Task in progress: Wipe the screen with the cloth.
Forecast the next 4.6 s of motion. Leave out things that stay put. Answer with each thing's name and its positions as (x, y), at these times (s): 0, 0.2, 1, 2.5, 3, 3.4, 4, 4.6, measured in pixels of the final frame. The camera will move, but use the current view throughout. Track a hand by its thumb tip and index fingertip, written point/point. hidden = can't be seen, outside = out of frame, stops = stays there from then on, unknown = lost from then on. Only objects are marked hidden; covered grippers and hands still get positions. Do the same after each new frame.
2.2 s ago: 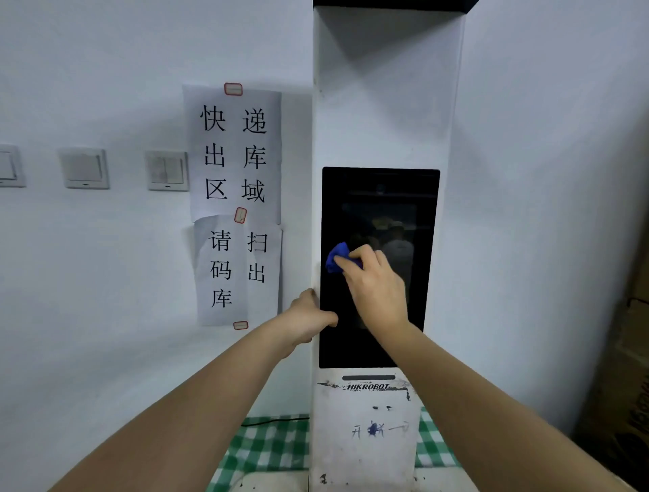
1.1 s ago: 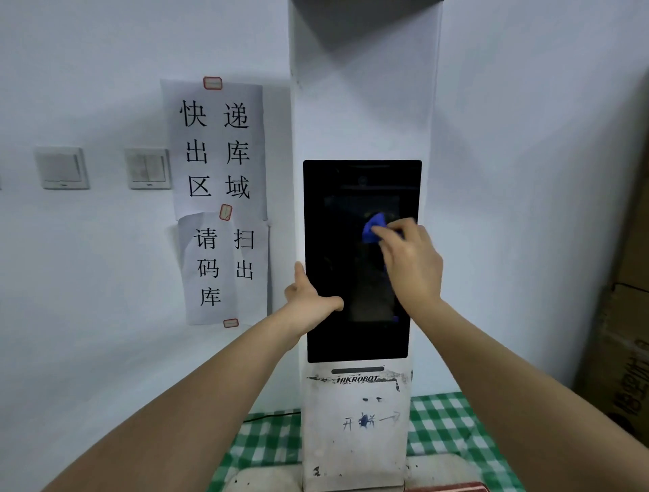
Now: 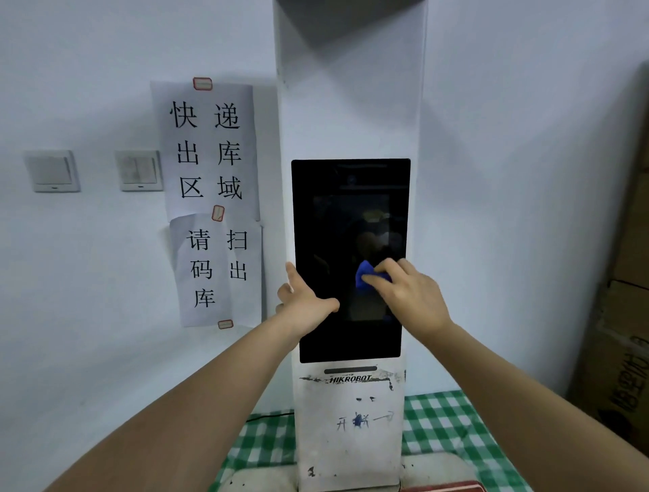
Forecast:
blue cloth: (366, 274) (386, 240) (399, 250) (396, 267) (382, 277) (370, 275) (340, 296) (339, 268)
left hand: (334, 304)/(285, 262) (335, 305)/(286, 261) (332, 308)/(287, 263) (319, 326)/(289, 263) (313, 329)/(288, 262) stops
right hand: (392, 296)/(372, 274) (397, 257)/(391, 239) (417, 269)/(405, 251) (401, 283)/(398, 265) (385, 293)/(383, 273) (375, 292)/(372, 273) (350, 317)/(340, 294) (348, 286)/(345, 266)

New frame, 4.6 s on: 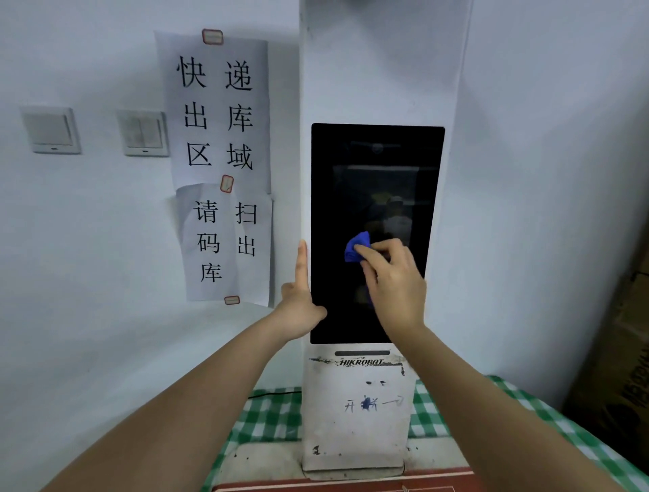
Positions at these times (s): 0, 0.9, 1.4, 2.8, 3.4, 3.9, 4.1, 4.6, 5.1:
blue cloth: (357, 246) (333, 241) (319, 255) (307, 293) (324, 300) (346, 276) (350, 289) (360, 298) (371, 295)
left hand: (323, 308)/(301, 237) (313, 315)/(304, 276) (311, 318)/(304, 274) (312, 331)/(285, 294) (315, 336)/(289, 298) (327, 334)/(298, 282) (331, 329)/(295, 279) (337, 326)/(296, 280) (347, 322)/(296, 279)
right hand: (366, 266)/(364, 244) (344, 265)/(339, 240) (332, 280)/(324, 254) (335, 325)/(314, 296) (349, 312)/(333, 298) (369, 288)/(353, 272) (373, 304)/(357, 288) (384, 314)/(365, 296) (400, 310)/(380, 295)

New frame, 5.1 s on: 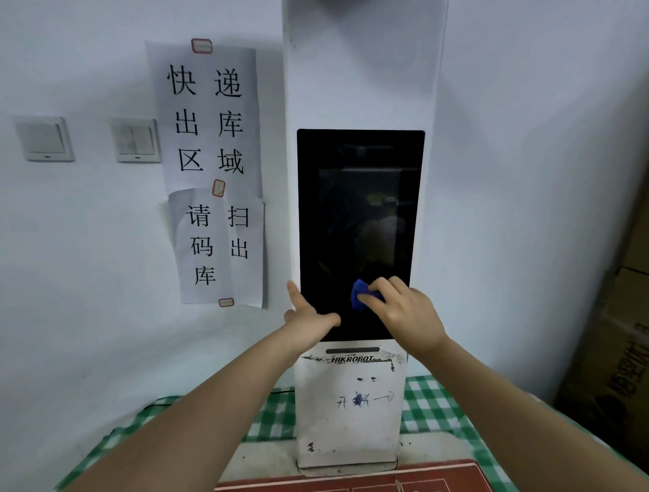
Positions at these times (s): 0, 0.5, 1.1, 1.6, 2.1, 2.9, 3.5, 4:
blue cloth: (360, 293) (367, 289) (388, 269) (398, 270) (404, 272) (419, 267) (408, 289) (400, 300)
left hand: (336, 320)/(286, 279) (336, 318)/(286, 279) (336, 322)/(287, 280) (337, 321)/(287, 280) (336, 323)/(287, 282) (334, 323)/(287, 280) (326, 335)/(289, 281) (324, 341)/(287, 281)
right hand: (388, 307)/(368, 293) (394, 300)/(376, 286) (408, 289)/(395, 270) (416, 291)/(404, 271) (415, 291)/(411, 273) (428, 280)/(421, 268) (418, 306)/(414, 288) (406, 314)/(403, 298)

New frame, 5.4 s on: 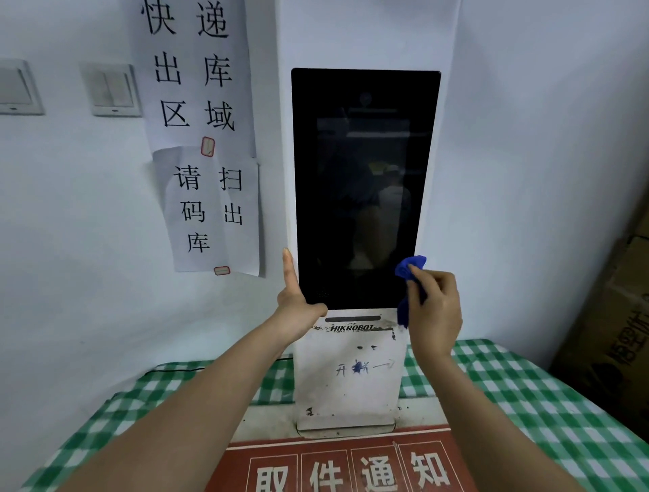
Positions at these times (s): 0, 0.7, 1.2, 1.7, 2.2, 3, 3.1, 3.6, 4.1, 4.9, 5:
blue cloth: (410, 269) (388, 284) (400, 286) (397, 274) (367, 269) (341, 279) (349, 272) (349, 260) (344, 261) (322, 257) (314, 261)
left hand: (320, 311)/(285, 248) (321, 307)/(285, 248) (322, 306)/(285, 248) (321, 305)/(286, 247) (322, 308)/(287, 249) (318, 305)/(284, 249) (318, 305)/(284, 250) (312, 305)/(286, 265) (313, 315)/(291, 275) (316, 327)/(289, 275) (316, 327)/(291, 275)
right hand: (414, 284)/(415, 265) (392, 297)/(391, 279) (402, 297)/(403, 281) (396, 286)/(400, 270) (371, 287)/(371, 266) (350, 299)/(345, 278) (358, 287)/(355, 270) (352, 277)/(352, 258) (349, 275)/(350, 257) (330, 274)/(327, 256) (322, 280)/(319, 260)

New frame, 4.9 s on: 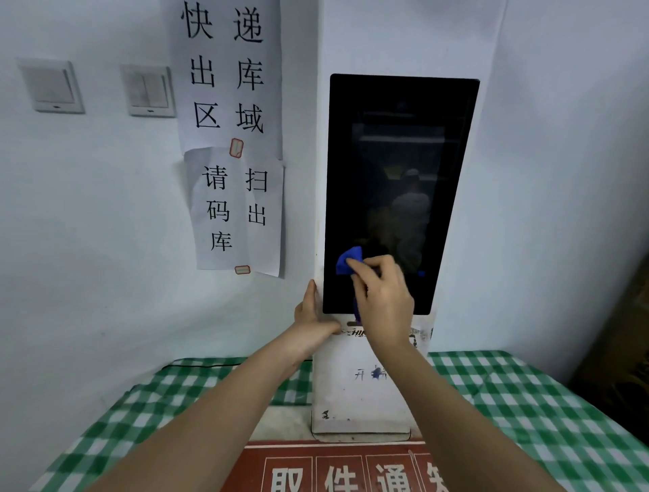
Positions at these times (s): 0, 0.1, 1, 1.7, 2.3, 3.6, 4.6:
blue cloth: (349, 261) (341, 264) (319, 288) (327, 294) (336, 289) (368, 279) (387, 287)
left hand: (342, 329)/(314, 277) (341, 330)/(316, 277) (331, 334)/(319, 301) (328, 333)/(302, 297) (333, 332)/(311, 300) (354, 322)/(313, 282) (360, 326)/(313, 283)
right hand: (356, 278)/(354, 260) (348, 283)/(346, 263) (338, 317)/(326, 290) (345, 318)/(332, 295) (356, 313)/(343, 290) (382, 305)/(373, 280) (402, 310)/(393, 287)

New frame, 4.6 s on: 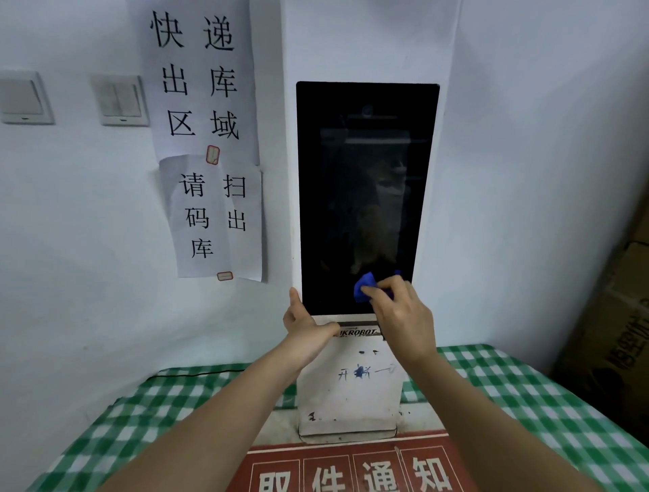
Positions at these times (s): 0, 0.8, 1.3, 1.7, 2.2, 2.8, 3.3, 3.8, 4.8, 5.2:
blue cloth: (365, 287) (383, 281) (389, 285) (401, 277) (404, 285) (403, 314) (403, 312) (382, 309) (371, 291) (368, 291)
left hand: (338, 327)/(292, 286) (337, 326)/(294, 286) (337, 327)/(293, 287) (337, 326)/(293, 286) (338, 326)/(293, 286) (335, 326)/(293, 286) (334, 326)/(292, 286) (332, 327)/(292, 286) (302, 335)/(292, 292) (308, 332)/(293, 292)
right hand: (380, 309)/(370, 287) (395, 304)/(388, 282) (402, 308)/(396, 286) (412, 294)/(406, 277) (416, 304)/(411, 285) (413, 335)/(410, 317) (410, 323)/(408, 311) (387, 318)/(384, 306) (370, 295)/(375, 286) (366, 294)/(371, 286)

